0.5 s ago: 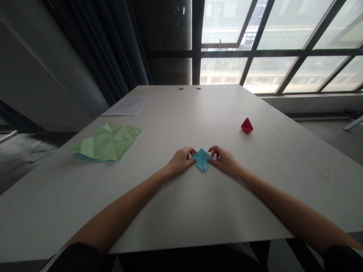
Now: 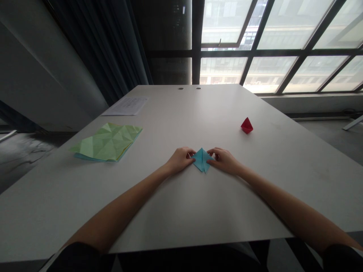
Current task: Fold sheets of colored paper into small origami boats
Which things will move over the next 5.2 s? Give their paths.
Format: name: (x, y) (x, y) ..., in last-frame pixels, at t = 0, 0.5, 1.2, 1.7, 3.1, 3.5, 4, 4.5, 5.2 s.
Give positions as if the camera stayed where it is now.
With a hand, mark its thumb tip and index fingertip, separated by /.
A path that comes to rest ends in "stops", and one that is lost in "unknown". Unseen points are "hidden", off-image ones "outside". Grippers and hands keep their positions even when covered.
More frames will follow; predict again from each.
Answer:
left hand: (195, 160)/(198, 156) (193, 160)/(198, 158) (193, 161)/(197, 163) (193, 162)/(198, 164) (197, 172)/(202, 168) (197, 174)/(202, 167) (198, 175)/(203, 167) (197, 177)/(205, 168) (198, 178)/(202, 172)
right hand: (209, 161)/(206, 155) (209, 159)/(207, 158) (212, 163)/(207, 163) (211, 166)/(207, 164) (208, 166)/(207, 167) (210, 166)/(208, 166) (217, 167)/(208, 166) (217, 167)/(208, 167) (217, 168)/(206, 170)

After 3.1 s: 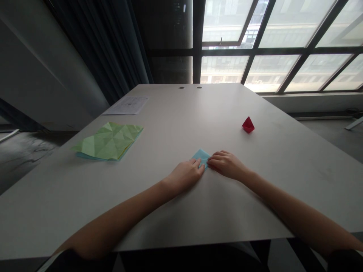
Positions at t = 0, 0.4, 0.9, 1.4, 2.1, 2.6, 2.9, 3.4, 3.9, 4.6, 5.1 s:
folded light blue origami paper: (201, 158) (201, 158) (202, 159) (202, 159) (201, 159) (203, 158) (204, 160) (204, 149) (206, 158) stops
left hand: (199, 172)/(203, 167) (199, 174)/(204, 167) (200, 175)/(205, 166) (198, 177)/(206, 168) (200, 177)/(204, 171) (198, 173)/(203, 170) (199, 169)/(202, 169) (196, 152)/(198, 143) (200, 162)/(200, 163) (200, 158)/(200, 156) (202, 164)/(204, 164)
right hand: (210, 166)/(209, 166) (212, 165)/(209, 165) (219, 167)/(210, 166) (219, 166)/(210, 166) (219, 168)/(208, 170) (213, 159)/(211, 153) (211, 162)/(211, 158) (218, 153)/(215, 151) (214, 163)/(212, 161) (214, 157)/(211, 155) (212, 157)/(209, 157)

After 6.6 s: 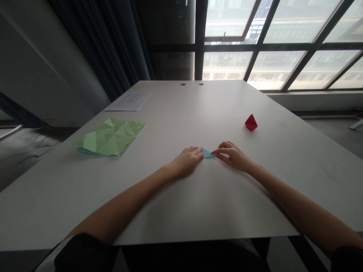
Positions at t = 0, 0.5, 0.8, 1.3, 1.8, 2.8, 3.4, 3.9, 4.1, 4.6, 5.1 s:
left hand: (198, 160)/(204, 157) (201, 159)/(201, 156) (201, 156)/(202, 148) (208, 158)/(210, 149) (211, 157)/(208, 148) (205, 152)/(210, 148) (210, 154)/(209, 148) (211, 156)/(208, 152) (211, 156)/(208, 151) (211, 160)/(209, 155) (210, 154)/(211, 153)
right hand: (217, 155)/(211, 154) (217, 157)/(211, 156) (216, 158)/(210, 157) (212, 154)/(208, 148) (211, 158)/(211, 149) (219, 151)/(215, 148) (214, 152)/(214, 149) (214, 152)/(214, 145) (211, 156)/(210, 150) (215, 149)/(214, 147) (214, 153)/(212, 152)

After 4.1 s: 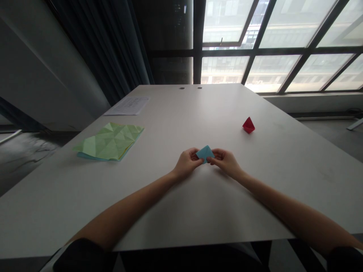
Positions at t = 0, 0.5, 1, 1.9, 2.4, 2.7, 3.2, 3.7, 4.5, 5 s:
left hand: (207, 160)/(204, 155) (207, 164)/(205, 159) (206, 159)/(208, 157) (199, 152)/(197, 151) (196, 156)/(198, 153) (195, 156)/(196, 154) (197, 160)/(198, 158) (202, 165)/(201, 162) (204, 162)/(203, 162) (207, 165)/(203, 162)
right hand: (207, 160)/(207, 154) (211, 153)/(210, 152) (209, 157)/(208, 156) (215, 152)/(214, 151) (216, 155)/(216, 154) (219, 155)/(218, 154) (216, 158)/(217, 158) (216, 160)/(211, 159) (212, 163)/(206, 158) (212, 161)/(207, 156)

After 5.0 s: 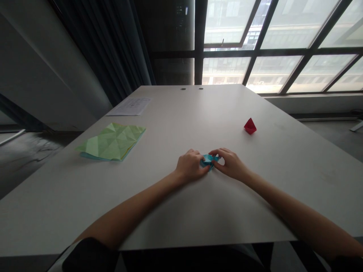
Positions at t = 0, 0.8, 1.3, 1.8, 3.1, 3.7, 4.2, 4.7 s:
folded light blue origami paper: (209, 160) (208, 161) (209, 162) (212, 158) (211, 157) (206, 153) (209, 154) (211, 161)
left hand: (210, 166)/(205, 163) (204, 161)/(206, 159) (206, 163)/(211, 159) (209, 161)/(208, 150) (214, 164)/(213, 155) (207, 155)/(208, 150) (209, 156)/(208, 150) (215, 164)/(214, 158)
right hand: (215, 161)/(210, 157) (217, 161)/(212, 157) (215, 166)/(212, 162) (218, 163)/(213, 159) (213, 161)/(213, 163) (213, 161)/(210, 151) (215, 156)/(213, 150) (216, 155)/(215, 154)

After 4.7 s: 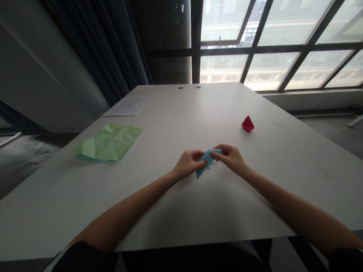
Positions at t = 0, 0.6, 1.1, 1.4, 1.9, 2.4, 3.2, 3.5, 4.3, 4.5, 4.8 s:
left hand: (210, 163)/(210, 156) (207, 160)/(208, 155) (206, 158)/(205, 158) (204, 161)/(202, 163) (205, 157)/(206, 151) (204, 155)/(203, 146) (204, 156)/(204, 148) (206, 157)/(205, 150) (205, 150)/(206, 144) (208, 155)/(206, 145) (207, 156)/(206, 150)
right hand: (211, 154)/(211, 153) (211, 154)/(209, 154) (209, 158)/(209, 160) (208, 158)/(208, 161) (213, 150)/(211, 145) (212, 155)/(213, 145) (212, 158)/(208, 155) (210, 161)/(206, 159) (210, 155)/(209, 157) (210, 155)/(209, 158) (209, 156)/(210, 163)

